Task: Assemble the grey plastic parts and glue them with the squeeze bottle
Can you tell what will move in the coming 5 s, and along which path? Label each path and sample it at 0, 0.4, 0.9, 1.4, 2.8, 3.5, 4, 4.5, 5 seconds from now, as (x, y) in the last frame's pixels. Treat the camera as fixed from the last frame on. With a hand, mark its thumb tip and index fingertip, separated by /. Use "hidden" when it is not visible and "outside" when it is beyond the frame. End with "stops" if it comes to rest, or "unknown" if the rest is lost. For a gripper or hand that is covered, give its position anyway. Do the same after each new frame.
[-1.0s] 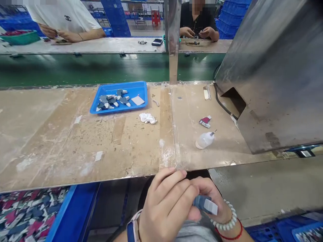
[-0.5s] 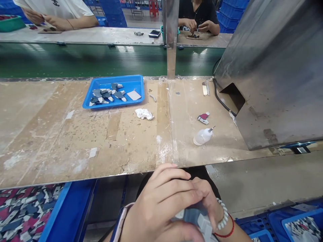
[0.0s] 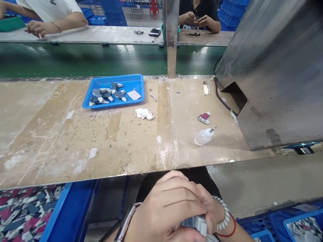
grey and white plastic part: (195, 223) (182, 184) (171, 154) (174, 156) (174, 156) (172, 156) (171, 154) stops
left hand: outside/(210, 216) (198, 205)/(197, 180) (179, 163)/(182, 151) (183, 165)/(185, 153) (183, 164)/(185, 151) (182, 162)/(184, 151) (182, 159)/(185, 150) (182, 154)/(185, 149) (181, 154)/(184, 150)

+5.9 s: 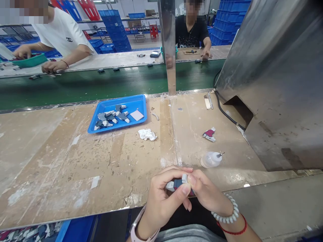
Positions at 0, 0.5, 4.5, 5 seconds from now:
red, grey and white plastic part: (209, 134) (209, 134) outside outside
left hand: (188, 187)/(192, 181) (188, 188)/(192, 180) outside/(228, 233) outside/(216, 228)

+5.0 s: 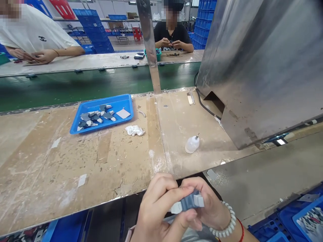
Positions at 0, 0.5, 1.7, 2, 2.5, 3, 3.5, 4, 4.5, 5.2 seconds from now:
red, grey and white plastic part: (188, 202) (164, 166) (168, 168) (169, 168) (169, 168) (169, 168) (168, 168) (172, 166) (171, 164) (170, 162)
translucent glue squeeze bottle: (192, 144) (192, 144) (207, 137) (207, 148) (200, 157) (198, 160) (205, 156) (206, 151) (202, 151) (198, 153)
left hand: (193, 213)/(192, 190) (162, 168)/(164, 166) (164, 176)/(169, 173) (164, 178)/(171, 176) (164, 177)/(172, 176) (164, 177)/(173, 176) (163, 180)/(171, 177) (169, 176)/(174, 169) (169, 169)/(171, 170) (166, 164)/(167, 171)
right hand: (203, 194)/(185, 207) (196, 153)/(204, 146) (207, 138)/(203, 137) (206, 145)/(203, 146) (190, 160)/(195, 156) (187, 163)/(193, 157) (198, 153)/(201, 152) (200, 150)/(201, 148) (192, 152)/(197, 148) (185, 155)/(193, 151)

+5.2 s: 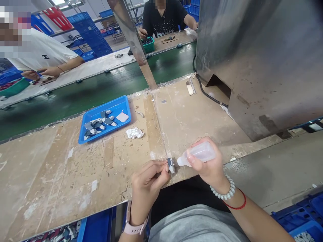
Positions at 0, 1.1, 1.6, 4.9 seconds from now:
red, grey and white plastic part: (171, 165) (170, 165) (166, 168) (160, 164)
translucent glue squeeze bottle: (198, 155) (201, 153) (198, 138) (192, 143)
left hand: (167, 167)/(168, 174) (166, 167)/(169, 174) (162, 177)/(166, 167) (167, 172)/(171, 162)
right hand: (184, 157)/(194, 152) (187, 152)/(200, 144) (192, 146)/(206, 129) unknown

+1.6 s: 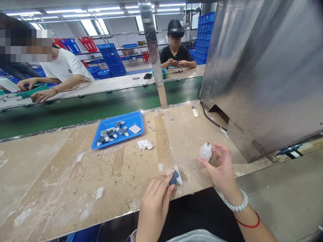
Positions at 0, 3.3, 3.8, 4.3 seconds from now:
red, grey and white plastic part: (176, 178) (175, 170) (176, 171) (178, 171)
translucent glue squeeze bottle: (205, 152) (200, 156) stops
left hand: (171, 186)/(175, 177) (182, 176)/(183, 170) unknown

